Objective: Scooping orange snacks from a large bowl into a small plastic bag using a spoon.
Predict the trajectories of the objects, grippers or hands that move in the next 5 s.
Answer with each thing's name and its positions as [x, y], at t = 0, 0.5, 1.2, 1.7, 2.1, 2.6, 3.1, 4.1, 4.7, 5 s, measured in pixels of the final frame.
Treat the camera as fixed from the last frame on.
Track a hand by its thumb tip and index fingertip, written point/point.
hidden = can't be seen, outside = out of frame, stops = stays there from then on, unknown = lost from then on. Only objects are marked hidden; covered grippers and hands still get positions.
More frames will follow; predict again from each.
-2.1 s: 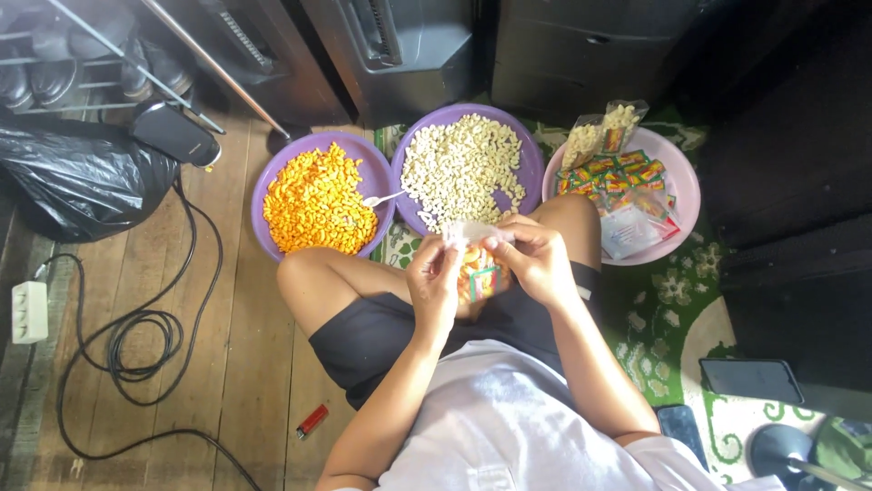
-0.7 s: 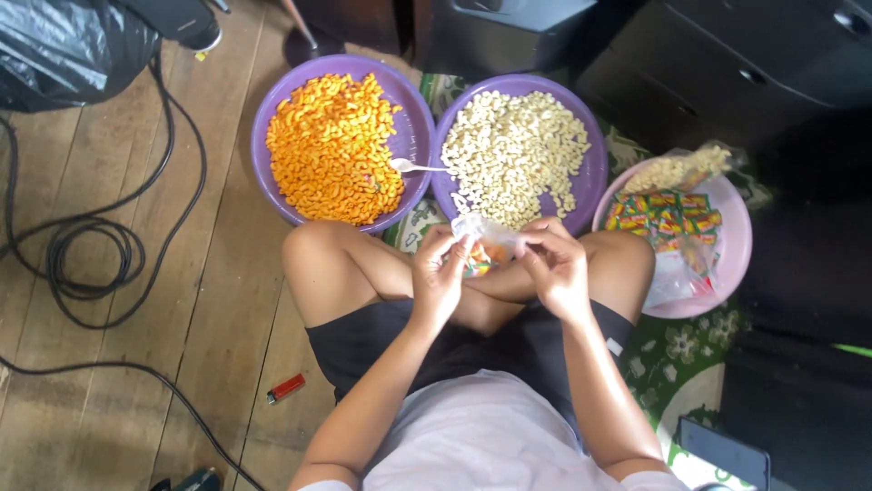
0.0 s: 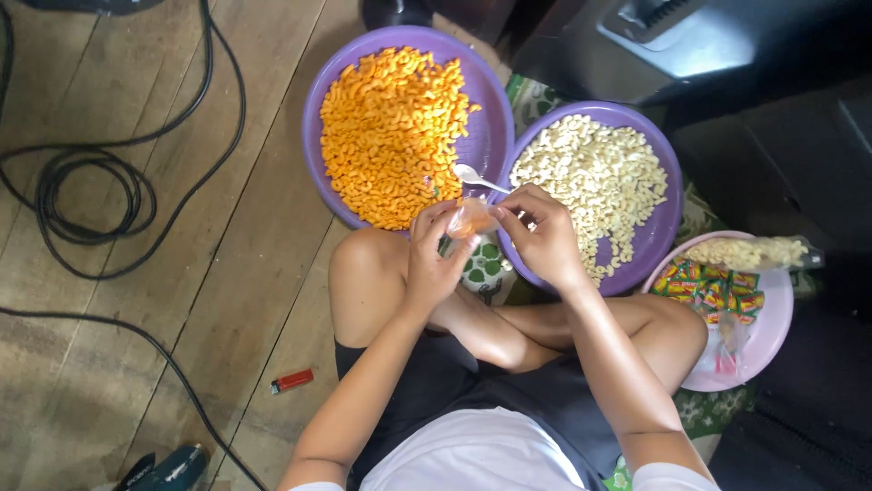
small clear plastic bag of orange snacks: [470, 221] [457, 206] [453, 208] [454, 206] [453, 204] [453, 203] [451, 204] [447, 196] stops
left hand: [478, 235]/[464, 212] [447, 222]/[453, 210] [438, 216]/[446, 204] [439, 213]/[447, 199] [439, 213]/[446, 197] [441, 215]/[446, 193] [441, 217]/[442, 189] [437, 213]/[438, 181] stops
right hand: [495, 207]/[493, 212] [479, 199]/[476, 199] [486, 179]/[488, 175] [503, 183]/[502, 185] [487, 184]/[487, 180] [514, 186]/[514, 180] [507, 209]/[507, 207] [497, 190]/[497, 185] [488, 185]/[486, 182] [496, 189]/[495, 183]

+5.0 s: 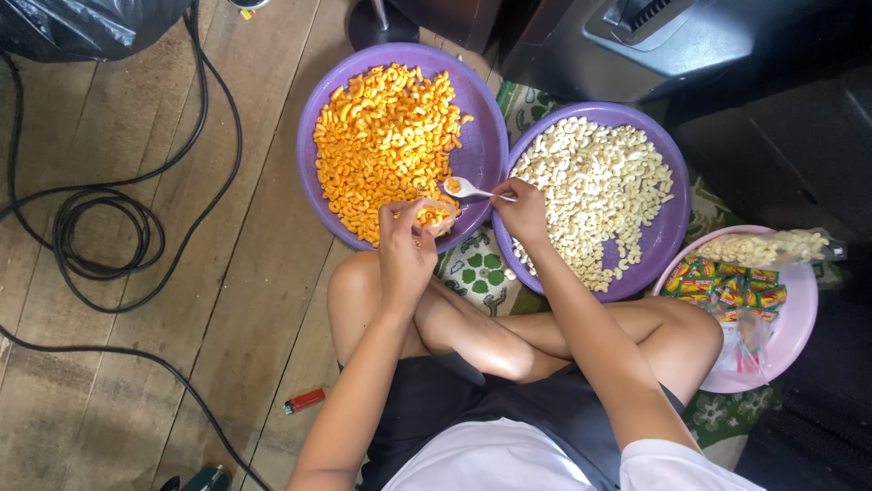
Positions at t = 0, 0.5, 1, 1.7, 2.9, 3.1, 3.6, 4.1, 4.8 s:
small clear plastic bag of orange snacks: [439, 215] [434, 215] [434, 214] [518, 305] [634, 489] outside [627, 478] [627, 472] [607, 437]
left hand: [429, 233]/[427, 202] [427, 230]/[425, 200] [425, 231]/[424, 199] [506, 314]/[525, 288] [625, 481]/[627, 478] [633, 488]/[622, 488] [621, 469]/[617, 474] [622, 463]/[612, 458] [599, 429]/[601, 434]
right hand: [492, 198]/[490, 193] [504, 207]/[500, 206] [509, 201]/[507, 197] [532, 314]/[529, 308] [662, 483]/[643, 483] outside [658, 467]/[643, 468] [644, 467]/[637, 472] [623, 430]/[619, 432]

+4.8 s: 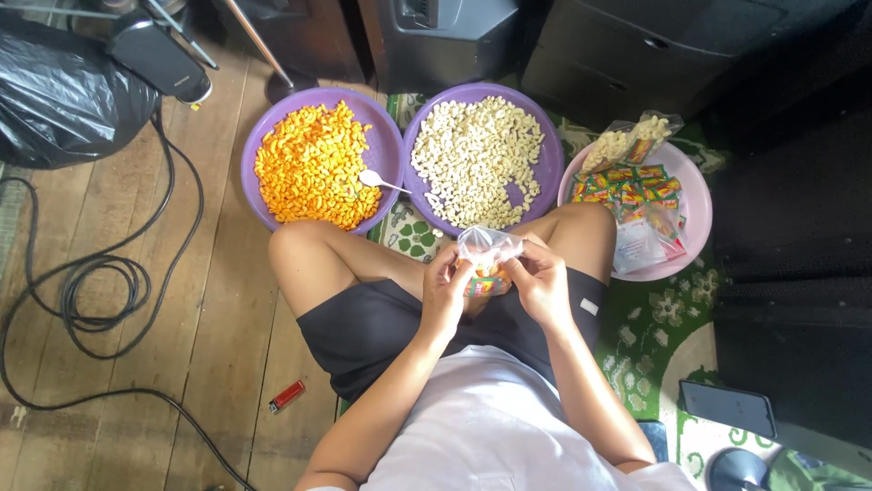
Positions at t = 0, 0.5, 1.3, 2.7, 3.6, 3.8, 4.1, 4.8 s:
small clear plastic bag of orange snacks: [488, 263] [433, 228] [359, 178] stops
white plastic spoon: [383, 183] [383, 183] [383, 183] [386, 183] [387, 167] [386, 161] [378, 152] [398, 154]
left hand: [477, 257]/[478, 259] [422, 224]/[426, 228] [345, 184]/[344, 185] [337, 176]/[337, 181] stops
right hand: [500, 257]/[497, 259] [448, 216]/[449, 226] [372, 174]/[366, 177] [401, 191]/[409, 191] [402, 172]/[401, 169] [401, 169]/[401, 165] [401, 160]/[396, 156] [413, 163]/[413, 158]

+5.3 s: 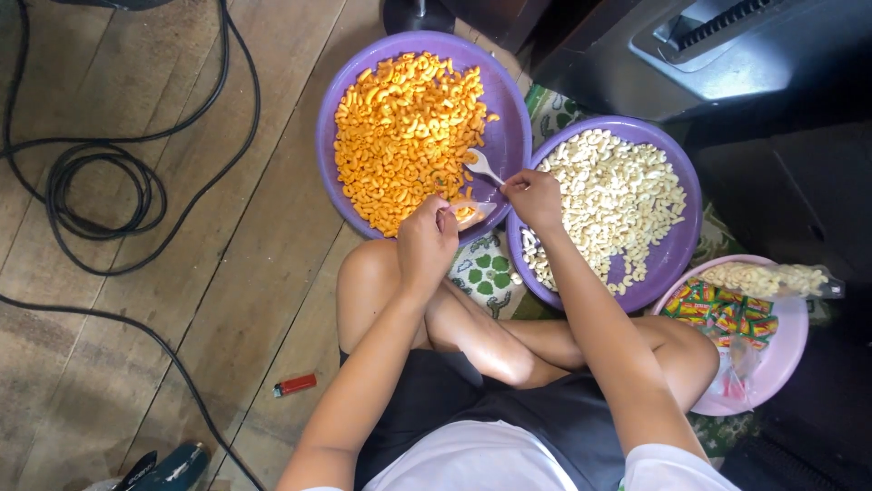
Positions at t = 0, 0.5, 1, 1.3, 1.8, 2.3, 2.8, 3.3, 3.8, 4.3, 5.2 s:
small clear plastic bag of orange snacks: [469, 213] [469, 213] [468, 213] [471, 215] [470, 217] [458, 209] [458, 209] [459, 214] [460, 216] [456, 215] [513, 275]
white plastic spoon: [489, 172] [504, 185] [494, 227] [490, 217] [501, 206] [516, 149] [507, 153] [520, 199] [478, 218] [484, 212] [496, 192]
left hand: [449, 214]/[447, 213] [448, 213]/[446, 212] [453, 213]/[453, 215] [458, 213]/[458, 215] [447, 211]/[447, 211] [436, 207]/[438, 207] [440, 207]/[441, 208] [443, 211]/[442, 212] [442, 210]/[440, 212] [441, 208]/[441, 212] [496, 264]/[500, 261]
right hand: [504, 186]/[505, 184] [526, 211]/[524, 203] [521, 240]/[519, 237] [499, 224]/[498, 219] [530, 213]/[523, 212] [530, 152]/[527, 146] [534, 159]/[527, 152] [555, 199]/[547, 196] [493, 226]/[485, 227] [497, 221]/[491, 222] [573, 263]/[579, 237]

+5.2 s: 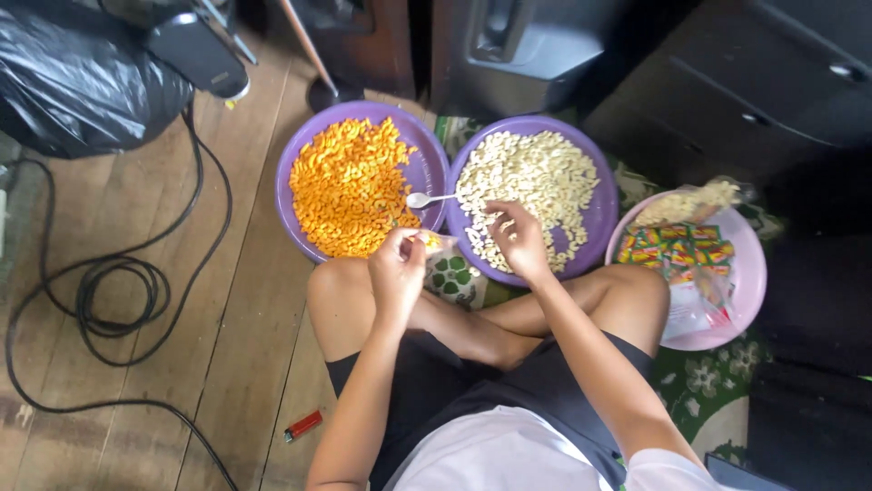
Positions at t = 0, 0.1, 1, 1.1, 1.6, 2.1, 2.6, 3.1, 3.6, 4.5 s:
small clear plastic bag of orange snacks: [435, 243] [456, 256] [564, 388] [566, 386] [567, 391] [567, 391] [559, 387] [567, 392] [574, 418] [573, 379]
left hand: [418, 238]/[420, 234] [439, 249]/[439, 246] [554, 365]/[551, 382] [545, 363]/[550, 373] [555, 378]/[555, 380] [557, 377]/[563, 370] [548, 374]/[558, 359] [559, 376]/[561, 370] [588, 412]/[582, 403] [576, 370]/[568, 362]
right hand: [491, 226]/[486, 203] [492, 264]/[490, 220] [578, 394]/[595, 346] [584, 378]/[580, 372] [566, 392]/[569, 393] [580, 373]/[577, 379] [574, 368]/[570, 370] [584, 380]/[578, 380] [590, 394]/[584, 399] [590, 368]/[589, 379]

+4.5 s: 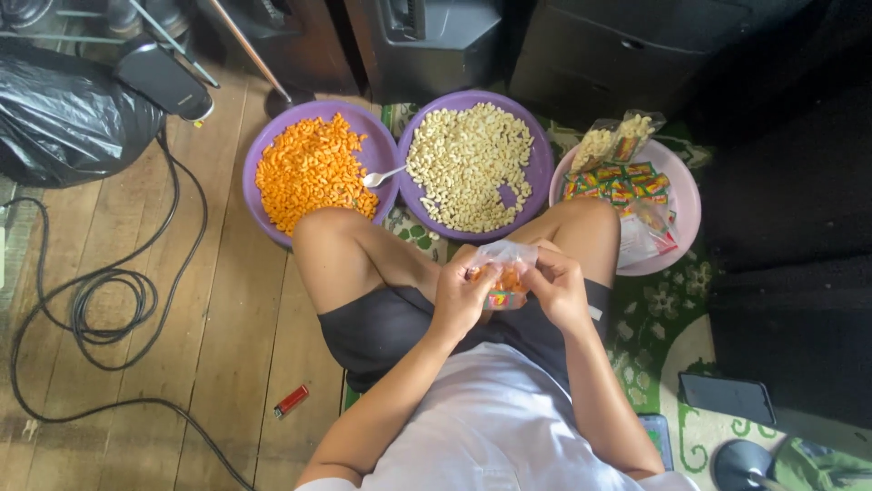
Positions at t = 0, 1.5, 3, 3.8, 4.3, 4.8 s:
small clear plastic bag of orange snacks: [503, 276] [501, 285] [502, 295] [499, 298] stops
left hand: [505, 268]/[498, 264] [488, 262]/[494, 262] [490, 269]/[491, 269] [496, 276]/[490, 282] [499, 278]/[494, 285] [494, 279]/[488, 290]
right hand: [514, 261]/[514, 271] [516, 263]/[512, 270] [514, 276]/[509, 281] [505, 277]/[503, 287] stops

